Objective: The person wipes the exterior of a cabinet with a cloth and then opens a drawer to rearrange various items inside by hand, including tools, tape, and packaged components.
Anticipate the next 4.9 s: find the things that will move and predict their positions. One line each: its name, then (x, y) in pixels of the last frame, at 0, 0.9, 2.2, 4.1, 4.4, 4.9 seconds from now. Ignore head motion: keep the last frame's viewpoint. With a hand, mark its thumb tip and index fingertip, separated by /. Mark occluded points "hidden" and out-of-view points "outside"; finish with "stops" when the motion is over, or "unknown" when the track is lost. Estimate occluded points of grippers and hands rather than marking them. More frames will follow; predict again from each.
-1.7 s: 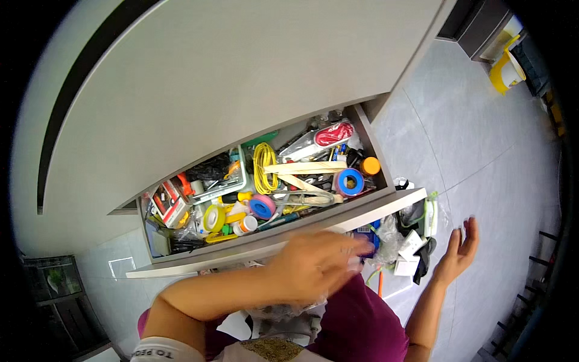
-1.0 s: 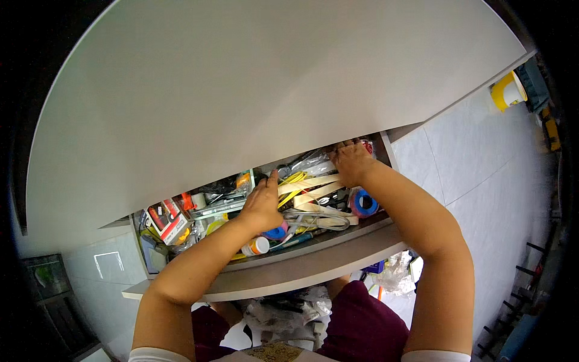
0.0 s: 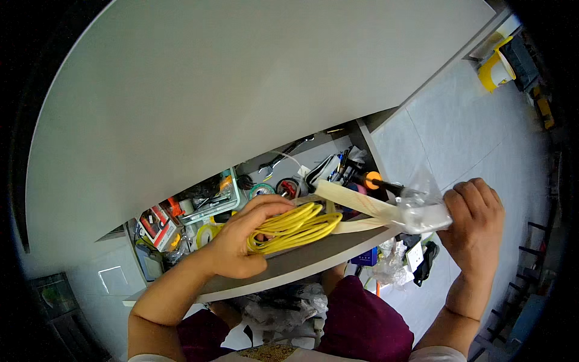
coiled yellow cable: (291, 228) (385, 239) (383, 253) stops
red cable in clear and white package: (423, 210) (399, 253) (395, 263) stops
cream flat strap: (357, 204) (451, 194) stops
blue and pink tape roll: (356, 190) (356, 190) (356, 190) (345, 192) (351, 184) (348, 188)
white and black stapler: (322, 171) (322, 171) (318, 161) (285, 159) (284, 164) (274, 188)
left hand: (265, 254)/(293, 209) (377, 263)/(377, 236) (317, 180)/(305, 153) (286, 176)/(281, 167) (289, 181)/(276, 175) (287, 196)/(276, 187)
right hand: (444, 218)/(452, 203) (425, 246)/(407, 243) (370, 204)/(342, 163) (354, 192)/(352, 173) (358, 183)/(350, 159) (365, 197)/(355, 182)

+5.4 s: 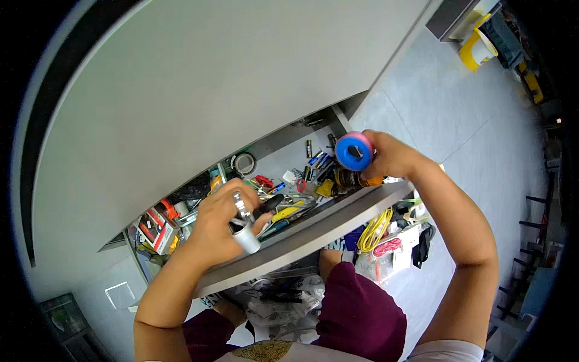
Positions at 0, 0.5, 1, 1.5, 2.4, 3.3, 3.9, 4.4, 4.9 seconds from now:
blue and pink tape roll: (354, 151) (439, 227) (396, 261) (399, 256) (394, 259) stops
dark bottle with orange cap: (358, 178) (412, 233) hidden hidden (392, 270) stops
white and black stapler: (247, 235) (381, 247) (387, 244) (390, 242) hidden hidden hidden hidden hidden
black round oil can with thin spout: hidden hidden hidden hidden hidden hidden (316, 190) (341, 166) (441, 236)
left hand: (266, 221)/(246, 217) (386, 262)/(379, 253) (385, 248)/(378, 231) (392, 255)/(389, 235) (277, 215)/(279, 187) (294, 223)/(281, 196) (261, 211)/(267, 201) (279, 205)/(277, 199) (285, 204)/(279, 188)
right hand: (368, 177)/(357, 147) (429, 242)/(431, 227) (388, 270)/(400, 264) (394, 260)/(409, 248) (334, 173)/(322, 167) (311, 215)/(326, 179) (320, 204)/(322, 186) (327, 165)/(333, 165) (458, 223)/(434, 217)

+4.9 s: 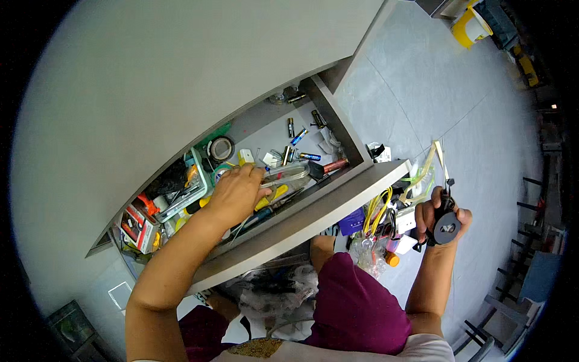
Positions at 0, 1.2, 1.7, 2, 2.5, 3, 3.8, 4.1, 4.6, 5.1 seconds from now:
black round oil can with thin spout: (444, 225) (393, 263) (391, 257) (386, 277) (383, 273) hidden hidden hidden hidden hidden
clear packet of metal parts: (285, 176) (380, 246) (378, 239) (324, 235) (309, 241) (355, 250) hidden hidden hidden hidden
yellow and black screwdriver: (196, 205) (196, 205) (196, 205) (196, 205) (196, 205) (196, 205) (196, 205) (196, 207) (195, 210) (146, 261)
left hand: (266, 191)/(260, 173) (381, 240)/(376, 237) (364, 231)/(365, 227) (324, 234)/(326, 230) (305, 238)/(309, 236) (348, 244)/(356, 251) (301, 292)/(300, 283) (241, 183)/(228, 173) (244, 193)/(236, 177) (206, 243)/(201, 215)
right hand: (463, 211)/(436, 203) (409, 251)/(390, 242) (405, 251)/(396, 241) (397, 270)/(390, 269) (388, 263)/(391, 268) (358, 255)/(359, 237) (306, 263)/(299, 250) (289, 140)/(286, 132) (263, 171)/(242, 163) (274, 186)/(260, 158)

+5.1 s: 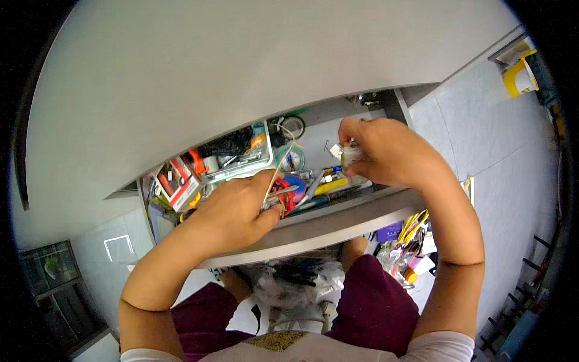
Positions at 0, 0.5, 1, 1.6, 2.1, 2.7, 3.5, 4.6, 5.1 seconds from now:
yellow and black screwdriver: (189, 215) (249, 279) (263, 264) stops
pink and blue tape roll with hand tools: (293, 188) (293, 188) (293, 188) (294, 190) (295, 191) (300, 192) (298, 198) (271, 215) (270, 287)
left hand: (277, 211)/(277, 181) (307, 291)/(306, 277) (310, 271)/(302, 255) (341, 212)/(337, 192) (292, 212)/(291, 177) (293, 213)/(299, 173) (289, 226)/(303, 192) (271, 269)/(281, 211) (268, 313)/(276, 279)
right hand: (358, 173)/(352, 144) (329, 278)/(318, 259) (325, 248)/(321, 238) (391, 177)/(387, 164) (315, 204)/(307, 172) (318, 207)/(326, 190) (326, 219)/(320, 206) (346, 257)/(331, 231) (309, 308)/(302, 294)

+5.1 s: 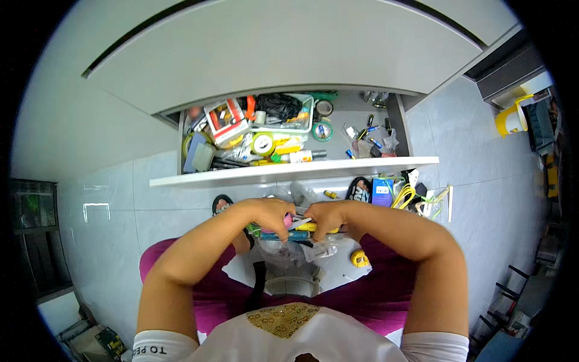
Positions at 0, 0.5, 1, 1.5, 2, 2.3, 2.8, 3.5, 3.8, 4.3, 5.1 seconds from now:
pink and blue tape roll with hand tools: (286, 222) (291, 231) (279, 233) stops
pale green plastic basket of tools: (282, 113) (282, 113) (282, 113) (288, 124) (309, 123) (314, 129) (314, 237) (309, 262) stops
green utility knife: (323, 95) (323, 95) (323, 95) (323, 95) (323, 95) (323, 95) (323, 95) (323, 95) (323, 95) (325, 105) (327, 120)
black tape roll: (324, 108) (324, 108) (324, 108) (324, 108) (324, 108) (324, 108) (324, 108) (324, 108) (324, 108) (321, 113) (330, 140)
orange three-way socket wrench: (251, 108) (251, 108) (251, 108) (251, 108) (251, 108) (251, 108) (251, 108) (251, 108) (251, 108) (288, 123) (281, 119)
left hand: (283, 241)/(291, 216) (285, 247)/(294, 229) (281, 226)/(283, 216) (256, 140)/(254, 134) (254, 129)/(245, 131) (265, 119)/(255, 125) (278, 234)/(279, 236) (277, 244)/(270, 235) (289, 219)/(285, 217) (285, 136)/(284, 125) (305, 141)/(306, 125)
right hand: (317, 243)/(311, 233) (306, 245)/(304, 238) (302, 233)/(301, 233) (309, 129)/(314, 135) (344, 138)/(346, 137) (359, 147)/(359, 144) (349, 246)/(352, 238) (339, 227)/(346, 224) (320, 242)/(324, 242) (320, 110)/(322, 92) (331, 140)/(338, 140)

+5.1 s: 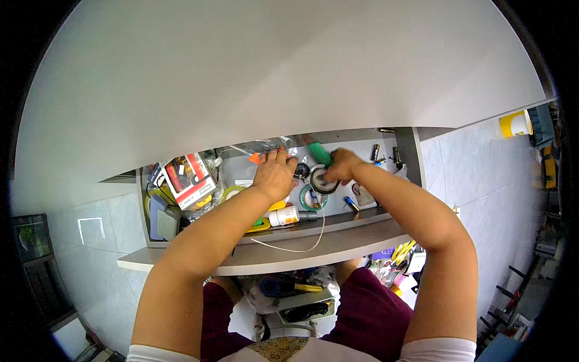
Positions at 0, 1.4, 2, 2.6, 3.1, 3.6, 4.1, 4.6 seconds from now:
green utility knife: (319, 154) (338, 162) (296, 261) hidden hidden hidden hidden hidden
black tape roll: (324, 179) (357, 206) (315, 276) hidden hidden hidden hidden hidden
green tape roll: (313, 197) (346, 194) (325, 242) (308, 274) hidden hidden hidden hidden
orange three-way socket wrench: (259, 158) (254, 156) (251, 278) (289, 271) (283, 273) (283, 273) (283, 273) hidden
red and white boxed component: (188, 178) (188, 178) (188, 178) (188, 178) (190, 177) (185, 178) (195, 192) (111, 294)
blue and grey scraper: (164, 220) (164, 220) (164, 220) (164, 220) (165, 219) (167, 219) (152, 224) (105, 270)
left hand: (292, 184)/(292, 162) (258, 180)/(262, 173) (264, 289)/(275, 284) (284, 300)/(298, 285) (170, 209)/(162, 197) (175, 221)/(158, 198) (161, 224)/(151, 201) (97, 261)/(99, 250)
right hand: (325, 180)/(333, 177) (358, 206)/(353, 183) (315, 276)/(310, 259) (335, 314)/(331, 306) (215, 175)/(243, 163) (186, 180)/(212, 179) (211, 187)/(218, 190) (129, 310)/(135, 283)

